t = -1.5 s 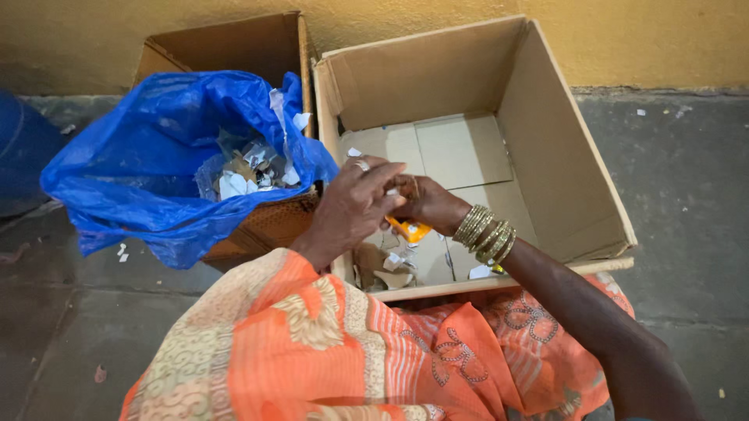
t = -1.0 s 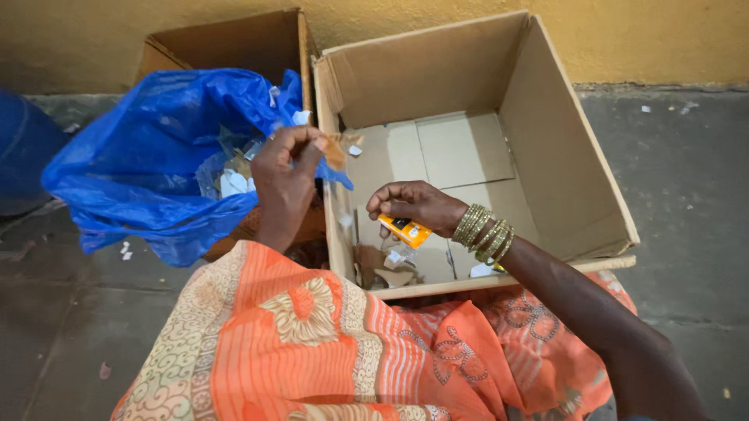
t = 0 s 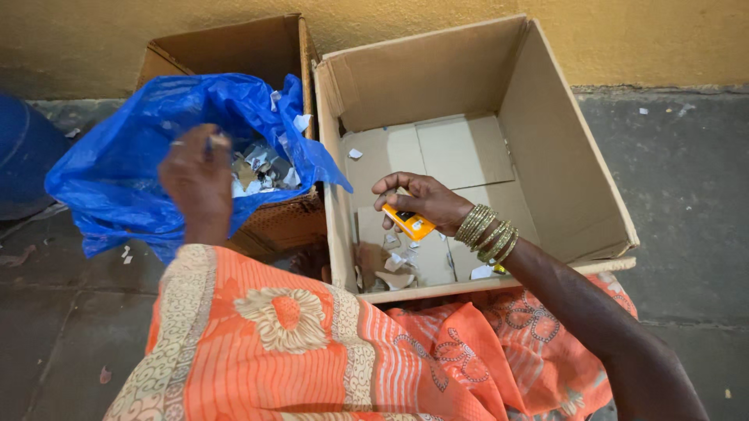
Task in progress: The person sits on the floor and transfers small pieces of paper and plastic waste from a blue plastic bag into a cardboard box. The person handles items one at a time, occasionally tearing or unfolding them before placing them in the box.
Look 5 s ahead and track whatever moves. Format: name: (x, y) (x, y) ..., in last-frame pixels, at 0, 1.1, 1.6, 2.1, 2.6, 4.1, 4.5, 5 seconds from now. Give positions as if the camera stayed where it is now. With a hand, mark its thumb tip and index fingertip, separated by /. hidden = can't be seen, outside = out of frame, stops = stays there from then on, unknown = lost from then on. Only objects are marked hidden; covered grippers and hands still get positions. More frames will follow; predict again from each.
orange plastic packet: (408, 221) (267, 173) stops
bunch of white paper scraps: (396, 271) (396, 271) (396, 271) (396, 271) (396, 271) (373, 287) stops
left hand: (221, 139)/(216, 130) (353, 198)/(356, 168) (345, 185)/(358, 171) (302, 248)/(309, 247) (320, 286)/(342, 258) (318, 290)/(338, 265) stops
right hand: (388, 197)/(379, 192) (425, 146)/(380, 170) (428, 147)/(378, 160) (412, 212)/(411, 200) (387, 243)/(367, 239) (377, 292)/(362, 284) (374, 297)/(360, 279) (369, 293)/(358, 276)

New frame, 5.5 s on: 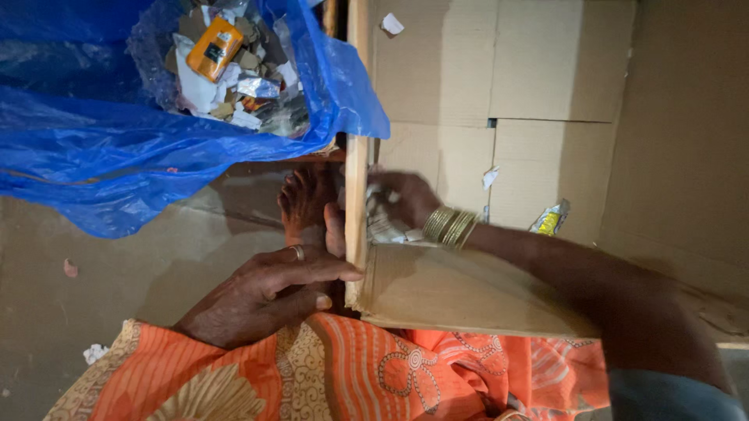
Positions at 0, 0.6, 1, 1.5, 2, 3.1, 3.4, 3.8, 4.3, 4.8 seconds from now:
bunch of white paper scraps: (382, 208) (435, 206) (382, 176) (416, 199) (398, 245) (441, 213) (448, 194) (448, 206) (431, 203) (409, 225)
left hand: (324, 303)/(355, 273) (319, 298)/(348, 265) (325, 296)/(351, 266) (324, 298)/(349, 265) (327, 299)/(352, 268) (379, 239)/(376, 226) (175, 129)/(160, 104) (383, 239)/(419, 219) (262, 144)/(232, 118) (407, 211)/(412, 198)
right hand: (380, 205)/(365, 183) (442, 210)/(433, 197) (387, 179)/(374, 153) (417, 200)/(401, 191) (403, 238)/(382, 224) (421, 232)/(411, 222) (427, 213)/(413, 201) (421, 223)/(412, 215) (409, 235)/(402, 219) (392, 259)/(395, 250)

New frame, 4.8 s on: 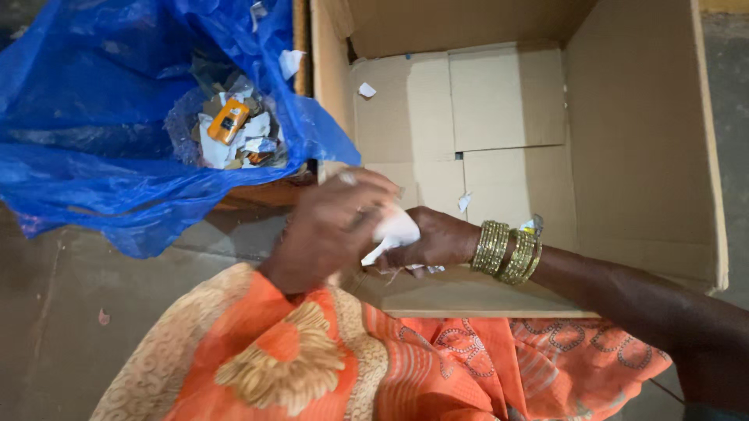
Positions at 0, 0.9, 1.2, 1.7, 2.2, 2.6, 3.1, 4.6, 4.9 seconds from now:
bunch of white paper scraps: (393, 234) (389, 221) (413, 240) (412, 236) (395, 227) (289, 150) (268, 131) stops
pink paper scrap: hidden (387, 241) (384, 228) (385, 213) (257, 134) hidden hidden hidden hidden
left hand: (383, 208)/(386, 199) (344, 217)/(364, 181) (274, 153)/(262, 125) (362, 222)/(377, 213) (383, 233)/(394, 196) (292, 160)/(304, 142) (388, 241)/(415, 227) (337, 265)/(338, 208) (336, 263)/(339, 208)
right hand: (382, 266)/(385, 262) (385, 234)/(384, 226) (387, 223)/(382, 219) (390, 217)/(378, 214) (421, 154)/(371, 187) (422, 155)/(375, 195) (428, 152)/(375, 181) (388, 223)/(390, 222) (410, 163)/(405, 156)

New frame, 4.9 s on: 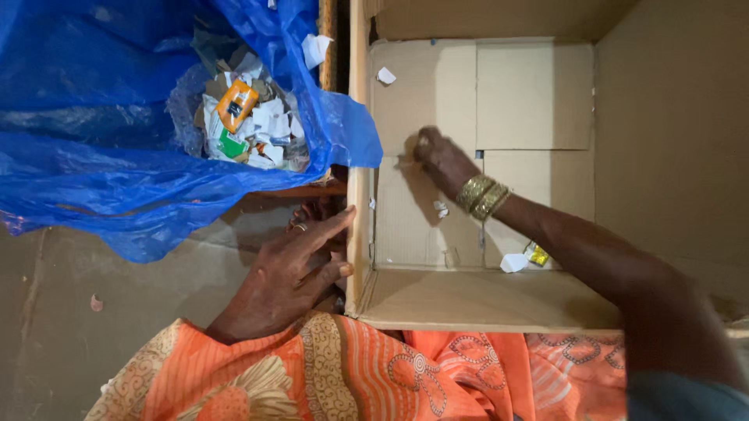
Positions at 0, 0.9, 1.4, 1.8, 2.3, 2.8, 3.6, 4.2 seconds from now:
orange and white wrapper: hidden hidden (402, 170) (404, 196) (392, 229) (217, 145) (278, 140) (278, 140)
ribbed cardboard scrap: (423, 143) (423, 142) hidden hidden hidden (415, 222) (412, 241) (297, 153)
left hand: (345, 270)/(349, 212) (344, 260)/(348, 201) (364, 243)/(361, 212) (288, 196)/(280, 187) (382, 235)/(379, 221) (264, 187)/(243, 169) (382, 227)/(383, 214) (363, 288)/(381, 251)
right hand: (419, 160)/(414, 153) (421, 149)/(423, 139) (406, 193)/(400, 192) (402, 223)/(386, 221) (396, 252)/(380, 241) (404, 226)/(376, 208) (396, 245)/(381, 249) (544, 213)/(567, 191)

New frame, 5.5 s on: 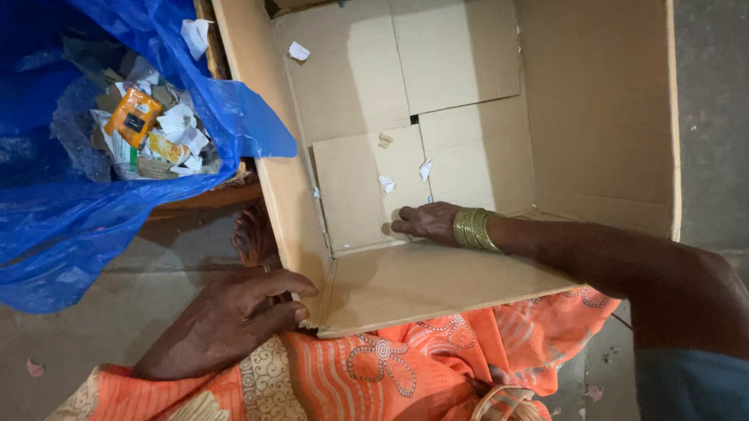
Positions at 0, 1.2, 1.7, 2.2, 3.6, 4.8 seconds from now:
blue plastic bag: (91, 134) (91, 134) (91, 134) (91, 134) (91, 134) outside
yellow and silver wrapper: hidden (438, 139) (382, 388) outside hidden hidden
small tan cardboard scrap: (389, 228) (380, 223) outside hidden hidden hidden
left hand: (302, 313)/(311, 286) (297, 280)/(295, 236) (299, 327)/(287, 299) (75, 385)/outside (138, 260)/outside (35, 239)/(5, 214)
right hand: (418, 232)/(390, 225) (387, 165)/(387, 142) (315, 313)/(314, 288) (290, 339)/(290, 316) (233, 168)/(238, 70) outside

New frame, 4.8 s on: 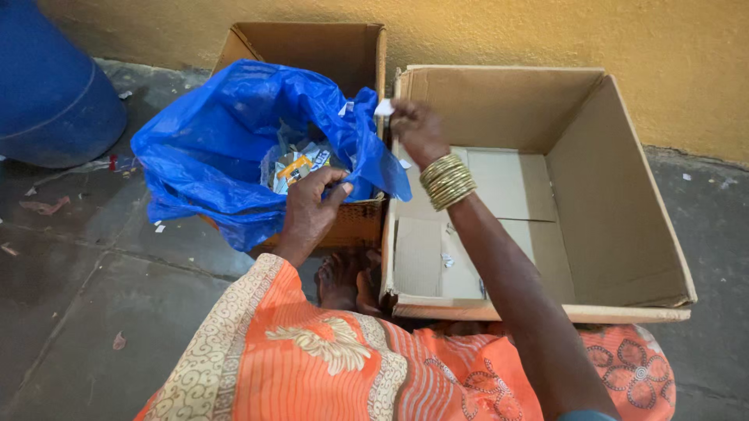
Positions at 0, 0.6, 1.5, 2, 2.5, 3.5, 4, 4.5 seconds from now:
blue plastic bag: (252, 152) (247, 144) (317, 190) (405, 111) (426, 175) (461, 197) (494, 183) (517, 155)
left hand: (350, 187)/(346, 178) (345, 178)/(343, 170) (296, 173)/(302, 157) (272, 124)/(267, 104) (339, 156)/(332, 127) (433, 168)/(465, 143) (430, 104)/(449, 103) (432, 72)/(450, 59)
right hand: (391, 121)/(389, 103) (350, 171)/(349, 107) (361, 204)/(345, 133) (499, 88)/(468, 57) (540, 198)/(546, 168) (574, 202)/(573, 197) (730, 138)/(739, 129) outside

